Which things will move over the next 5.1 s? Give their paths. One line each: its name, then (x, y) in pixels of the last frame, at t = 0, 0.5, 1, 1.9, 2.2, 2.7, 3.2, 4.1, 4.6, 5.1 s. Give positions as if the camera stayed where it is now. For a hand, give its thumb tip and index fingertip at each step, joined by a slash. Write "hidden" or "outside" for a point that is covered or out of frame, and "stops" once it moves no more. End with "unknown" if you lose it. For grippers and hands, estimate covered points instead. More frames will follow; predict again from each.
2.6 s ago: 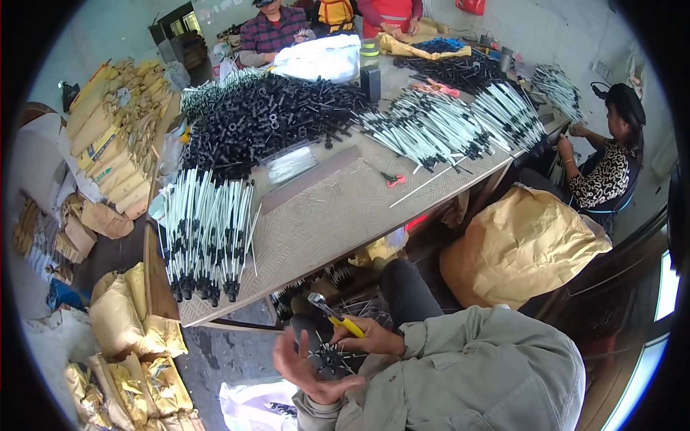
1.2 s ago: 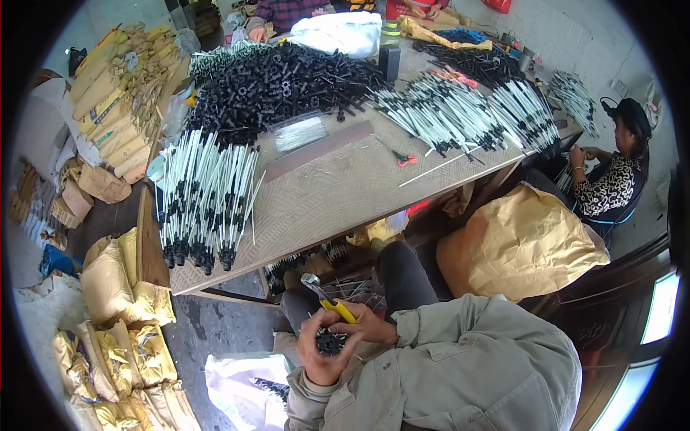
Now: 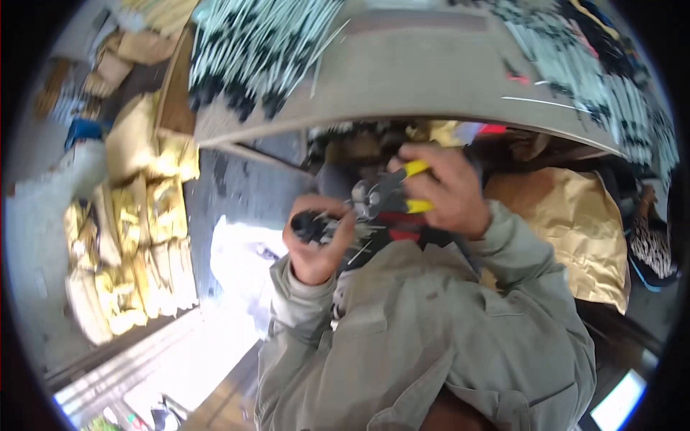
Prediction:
yellow-handled pliers: (397, 192) (391, 201) (402, 215) (410, 262) (409, 254) (418, 223) (418, 211) (400, 232) (418, 224) (447, 225)
bundle of white umbrella ribs: (329, 230) (329, 241) (335, 244) (341, 261) (340, 257) (354, 253) (357, 239) (345, 235) (368, 249) (369, 247)
left hand: (348, 215)/(336, 209) (357, 236)/(342, 224) (358, 240)/(345, 228) (368, 302)/(364, 250) (373, 291)/(364, 237) (393, 274)/(369, 227) (394, 257)/(367, 215) (382, 253)/(363, 218) (345, 261)/(341, 212) (380, 263)/(380, 216)
right hand: (415, 188)/(407, 175) (393, 168)/(399, 172) (425, 198)/(421, 187) (446, 275)/(418, 262) (452, 274)/(417, 237) (445, 218)/(430, 199) (453, 206)/(456, 191) (409, 256)/(413, 239) (424, 257)/(417, 244) (476, 245)/(466, 217)

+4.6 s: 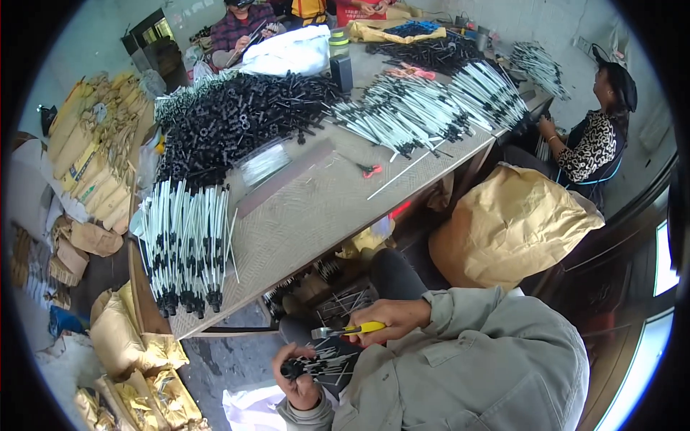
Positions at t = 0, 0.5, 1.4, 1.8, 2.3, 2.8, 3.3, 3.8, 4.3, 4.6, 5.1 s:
yellow-handled pliers: (350, 330) (354, 322) (323, 197) (330, 198) stops
bundle of white umbrella ribs: (320, 364) (316, 362) (311, 347) (270, 379) (327, 359) (332, 348) (330, 350) (335, 336) (336, 344) (334, 345) (338, 356)
left hand: (305, 378)/(291, 348) (329, 369)/(313, 339) (347, 335)/(280, 324) (202, 402)/(203, 388) (279, 357)/(290, 346) (297, 375)/(307, 344) (336, 363)/(323, 344) (329, 346)/(312, 325) (335, 350)/(327, 339) (330, 355)/(330, 347) (330, 364)/(326, 358)
right hand: (369, 349)/(360, 343) (383, 322)/(364, 309) (338, 205)/(336, 187) (341, 304)/(326, 299) (317, 362)/(302, 345) (335, 361)/(328, 350) (331, 351)/(334, 341) (326, 325)/(326, 324) (329, 342)/(330, 338) (329, 349)/(337, 342) (334, 361)/(338, 352)

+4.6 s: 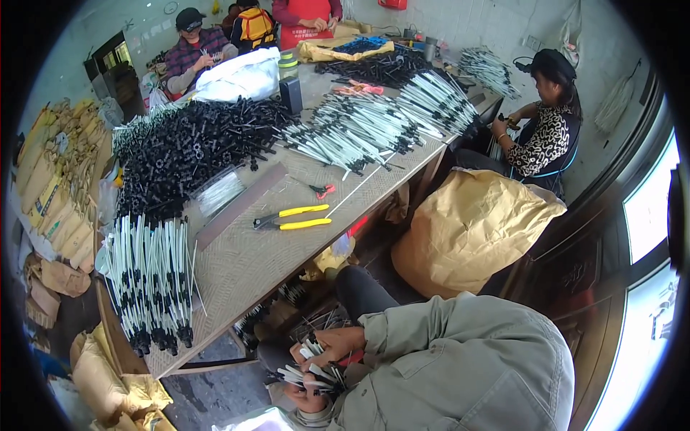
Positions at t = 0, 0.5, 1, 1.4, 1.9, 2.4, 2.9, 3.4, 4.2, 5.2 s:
bundle of white umbrella ribs: (313, 369) (318, 379) (323, 385) (313, 391) (311, 396) (311, 389) (294, 378) (309, 386) (317, 385) (321, 382)
black plastic umbrella runner: hidden hidden hidden hidden hidden hidden hidden (252, 165) (291, 329) hidden
left hand: (311, 378)/(309, 370) (312, 387)/(307, 382) (315, 386)/(317, 384) (299, 393)/(314, 395) (296, 402)/(317, 402) (312, 394)/(309, 393) (290, 383)/(279, 373) (315, 392)/(304, 379) (323, 393)/(316, 379) (330, 392)/(319, 378)
right hand: (308, 373)/(314, 365) (315, 385)/(318, 375) (321, 383)/(325, 378) (318, 383)/(314, 381) (321, 389)/(312, 384) (318, 382)/(310, 367) (300, 369)/(288, 349) (254, 168)/(249, 167) (283, 321)/(284, 334) (335, 378)/(308, 360)

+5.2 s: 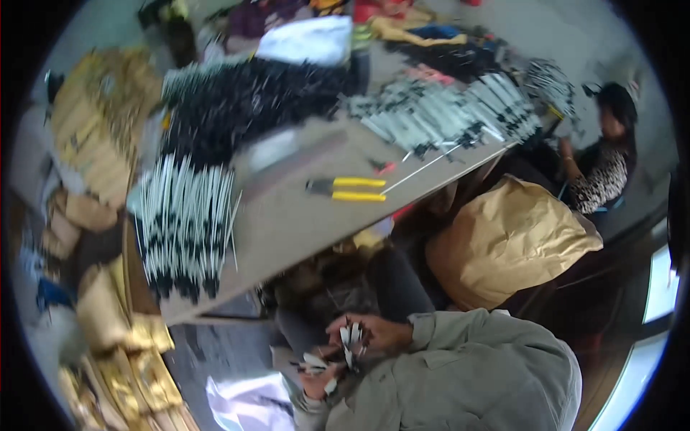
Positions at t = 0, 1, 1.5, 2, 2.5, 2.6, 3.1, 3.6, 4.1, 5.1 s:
bundle of white umbrella ribs: (336, 356) (353, 349) (348, 359) (346, 360) (345, 359) (346, 360) (350, 364) (348, 374) (352, 383) (351, 381)
black plastic umbrella runner: hidden (342, 346) (343, 354) (342, 356) (339, 352) (341, 352) (350, 356) (349, 368) (353, 377) (351, 375)
left hand: (341, 368)/(334, 350) (349, 354)/(338, 343) (342, 366)/(333, 354) (348, 367)/(334, 359) (339, 364)/(328, 350) (340, 364)/(331, 350) (349, 369)/(323, 347) (330, 374)/(334, 371) (341, 384)/(336, 377) (342, 375)/(343, 368)
right hand: (353, 355)/(331, 330) (347, 344)/(350, 338) (344, 348)/(346, 341) (343, 350)/(343, 347) (350, 365)/(340, 341) (350, 362)/(342, 340) (357, 366)/(346, 347) (360, 374)/(345, 359) (364, 387)/(347, 370) (358, 378)/(338, 362)

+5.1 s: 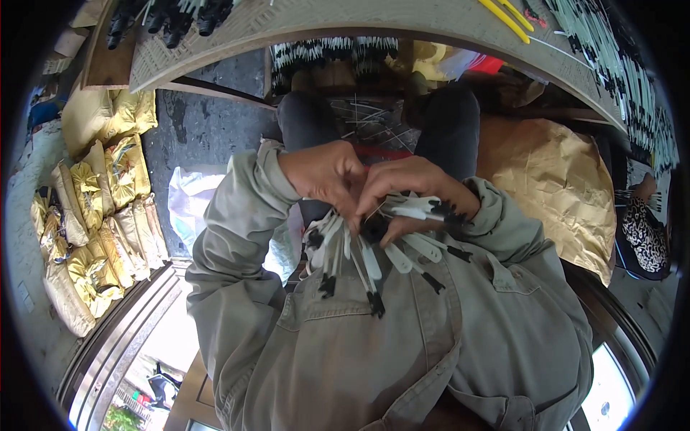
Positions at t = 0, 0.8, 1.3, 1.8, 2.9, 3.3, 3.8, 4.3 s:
bundle of white umbrella ribs: (369, 239) (348, 186) (377, 167) (368, 176) (346, 236) (344, 239) (342, 225) (341, 186)
black plastic umbrella runner: (373, 230) (353, 178) (364, 178) (375, 177) (350, 236) (345, 239) (343, 227) (344, 195)
left hand: (357, 222)/(361, 211) (346, 236)/(317, 165) (393, 233)/(362, 147) (357, 191)/(360, 161) (370, 252)/(357, 216) (375, 244)/(353, 215) (376, 235)/(357, 207) (364, 200)/(353, 178)
right hand: (385, 241)/(369, 206) (354, 198)/(362, 167) (383, 165)/(386, 138) (374, 196)/(384, 164) (371, 238)/(362, 223) (362, 237)/(366, 225) (354, 219)/(374, 213) (403, 169)/(397, 171)

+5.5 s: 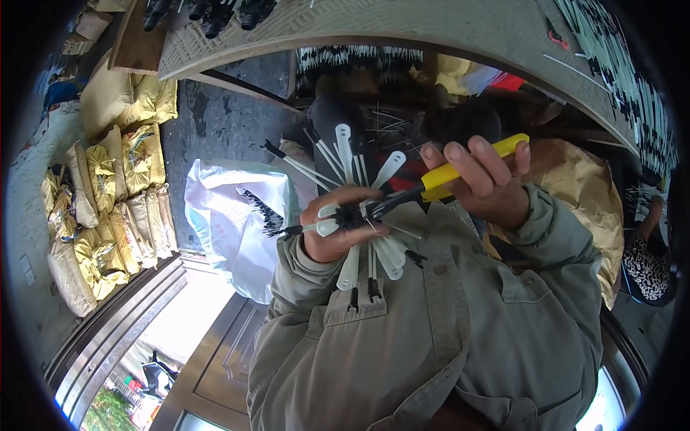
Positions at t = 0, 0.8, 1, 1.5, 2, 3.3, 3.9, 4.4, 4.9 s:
yellow-handled pliers: (426, 186) (436, 205) (443, 228) (451, 226) (437, 216) (447, 235) (463, 236) (453, 208) (436, 195)
bundle of white umbrella ribs: (351, 219) (356, 228) (364, 236) (363, 233) (360, 223) (376, 236) (381, 231) (378, 228) (374, 229)
black plastic umbrella runner: (348, 217) (352, 228) (360, 234) (358, 230) (356, 218) (375, 232) (378, 228) (373, 226) (369, 226)
left hand: (387, 231)/(372, 193) (387, 245)/(376, 195) (389, 262)/(394, 206) (391, 261)/(396, 210) (385, 244)/(384, 193) (395, 280)/(397, 213) (404, 266)/(413, 213) (408, 246)/(398, 195) (403, 244)/(388, 192)
right hand: (431, 153)/(429, 149) (450, 203)/(451, 177) (471, 248)/(452, 235) (471, 253)/(438, 231) (473, 238)/(447, 211) (479, 258)/(472, 256) (492, 244)/(473, 252) (474, 210)/(469, 183) (455, 184)/(446, 173)

